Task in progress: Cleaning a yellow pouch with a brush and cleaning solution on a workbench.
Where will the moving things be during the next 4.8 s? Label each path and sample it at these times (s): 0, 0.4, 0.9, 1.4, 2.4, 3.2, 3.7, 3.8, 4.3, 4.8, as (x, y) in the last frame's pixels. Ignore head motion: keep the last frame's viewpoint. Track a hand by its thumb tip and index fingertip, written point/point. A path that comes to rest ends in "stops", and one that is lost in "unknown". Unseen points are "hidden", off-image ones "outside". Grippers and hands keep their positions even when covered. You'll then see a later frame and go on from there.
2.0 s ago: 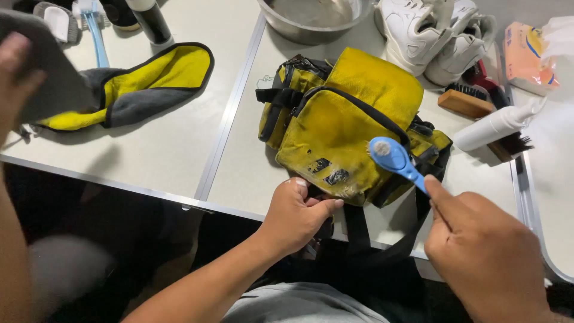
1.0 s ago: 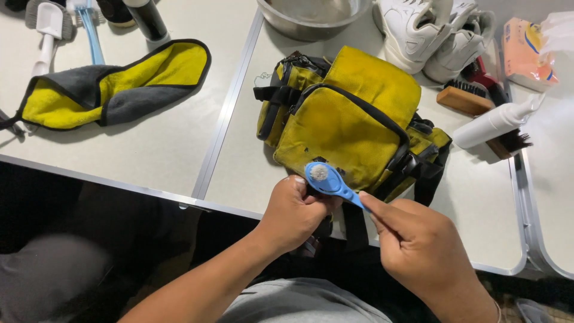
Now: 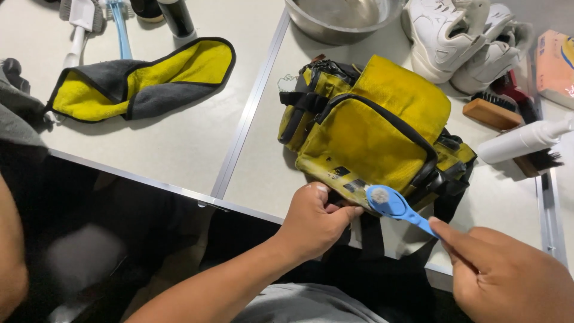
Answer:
blue scrub brush: (413, 217) (368, 176) (375, 162) (377, 165) (446, 196) (383, 147) (438, 182) (447, 165) (422, 204) (446, 193)
left hand: (363, 210)/(357, 206) (359, 209)/(352, 210) (358, 208)/(347, 213) (360, 210)/(345, 216) (361, 208)/(336, 216) (360, 208)/(338, 219) (360, 207)/(336, 215) (361, 207)/(339, 216) stops
right hand: (458, 251)/(432, 221) (406, 222)/(385, 178) (415, 198)/(392, 164) (412, 200)/(394, 168) (495, 232)/(465, 199) (419, 182)/(396, 150) (485, 219)/(455, 184) (489, 202)/(463, 170) (464, 236)/(438, 203) (472, 227)/(465, 197)

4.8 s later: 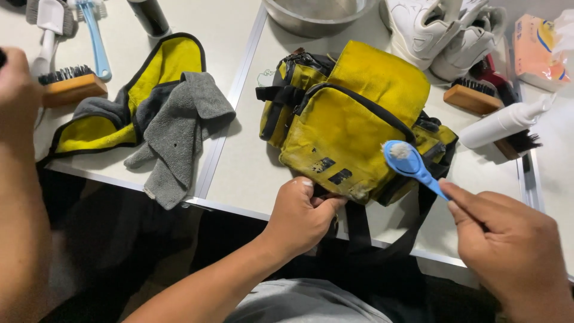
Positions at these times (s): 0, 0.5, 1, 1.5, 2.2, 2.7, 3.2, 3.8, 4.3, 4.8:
blue scrub brush: (427, 179) (400, 226) (420, 196) (428, 193) (412, 206) (399, 203) (395, 211) (402, 205) (388, 217) (362, 213)
left hand: (346, 198)/(323, 211) (341, 194)/(311, 214) (338, 189)/(304, 214) (357, 199)/(326, 208) (355, 201)/(324, 192) (350, 199)/(321, 190) (346, 199)/(321, 181) (346, 200)/(321, 182) (350, 201)/(322, 177) (353, 206)/(323, 174)
right hand: (452, 211)/(445, 182) (433, 253)/(413, 228) (448, 222)/(436, 203) (441, 222)/(440, 192) (424, 227)/(415, 196) (422, 223)/(403, 192) (430, 238)/(403, 201) (444, 245)/(412, 197) (427, 252)/(392, 207) (400, 241)/(366, 204)

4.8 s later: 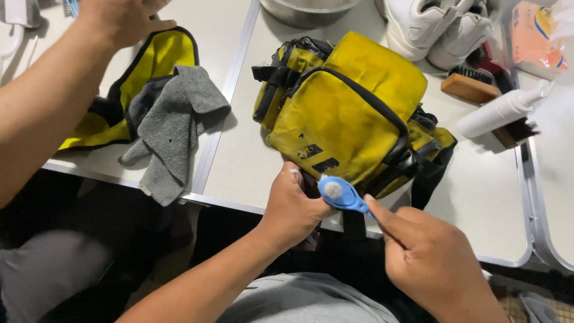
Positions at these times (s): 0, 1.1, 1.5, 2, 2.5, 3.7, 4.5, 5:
blue scrub brush: (360, 205) (362, 182) (359, 198) (489, 168) (460, 126) (460, 132) stops
white foam pump bottle: (500, 111) (500, 111) (500, 111) (500, 111) (500, 111) (361, 210) (432, 203) (517, 123)
left hand: (351, 198)/(320, 167) (344, 193)/(319, 176) (346, 196)/(322, 173) (340, 192)/(314, 170) (330, 188)/(314, 169) (333, 182)/(325, 167) stops
right hand: (398, 232)/(363, 196) (396, 210)/(366, 175) (400, 231)/(363, 192) (493, 196)/(496, 171) (452, 147)/(454, 137) (343, 227)/(360, 165) (396, 209)/(458, 136) (493, 125)/(543, 110)

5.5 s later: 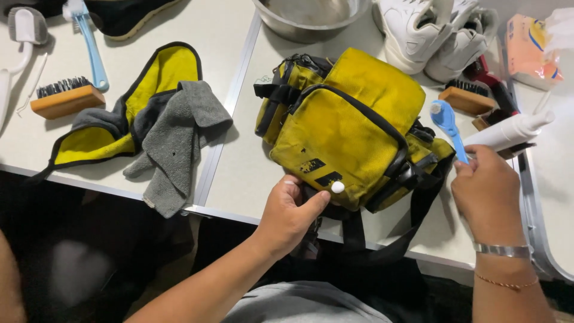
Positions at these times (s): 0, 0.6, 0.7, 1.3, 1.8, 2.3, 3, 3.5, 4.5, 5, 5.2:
blue scrub brush: (457, 144) (375, 216) (388, 208) (398, 212) (369, 230) (377, 196) (356, 194) (350, 190) (326, 152) (350, 158) (378, 199)
left hand: (329, 193)/(321, 180) (326, 185)/(322, 187) (326, 183)/(323, 186) (319, 180)/(324, 176) (317, 179)/(321, 175) (318, 181)/(321, 176) (323, 183)/(324, 180) stops
right hand: (461, 165)/(462, 151) (421, 258)/(389, 218) (438, 238)/(403, 210) (442, 239)/(413, 214) (418, 260)/(386, 231) (414, 227)/(395, 199) (407, 227)/(373, 194) (401, 225)/(367, 190) (374, 188)/(345, 155) (402, 198)/(370, 159) (432, 228)/(396, 200)

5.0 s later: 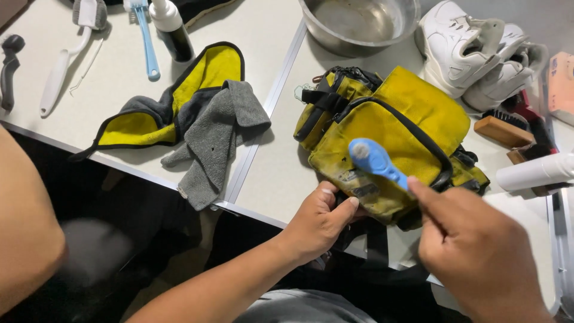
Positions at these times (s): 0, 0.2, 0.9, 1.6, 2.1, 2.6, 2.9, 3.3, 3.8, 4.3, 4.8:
blue scrub brush: (395, 175) (414, 220) (417, 233) (430, 248) (443, 242) (444, 215) (397, 178) (440, 225) (415, 242) (430, 232) (449, 207)
right hand: (440, 221)/(411, 179) (465, 257)/(429, 222) (457, 269)/(429, 234) (477, 285)/(445, 249) (481, 278)/(458, 246) (494, 265)/(463, 221) (442, 222)/(414, 187) (482, 257)/(457, 231) (469, 289)/(430, 249) (478, 275)/(442, 233) (482, 243)/(465, 215)

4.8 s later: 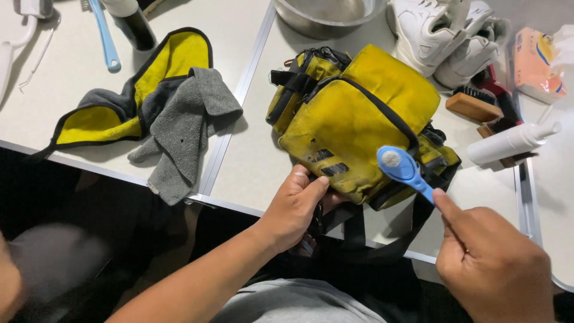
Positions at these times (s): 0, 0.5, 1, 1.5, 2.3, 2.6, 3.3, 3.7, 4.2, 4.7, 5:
blue scrub brush: (421, 185) (417, 179) (410, 180) (392, 187) (380, 185) (393, 170) (357, 194) (380, 148) (358, 161) (373, 179) (340, 168)
right hand: (452, 218)/(436, 192) (453, 220)/(431, 184) (454, 222)/(427, 186) (435, 230)/(406, 194) (426, 230)/(395, 190) (433, 212)/(408, 173) (402, 233)/(371, 196) (421, 193)/(394, 153) (398, 198)/(369, 163) (417, 220)/(387, 183) (384, 204)/(353, 171)

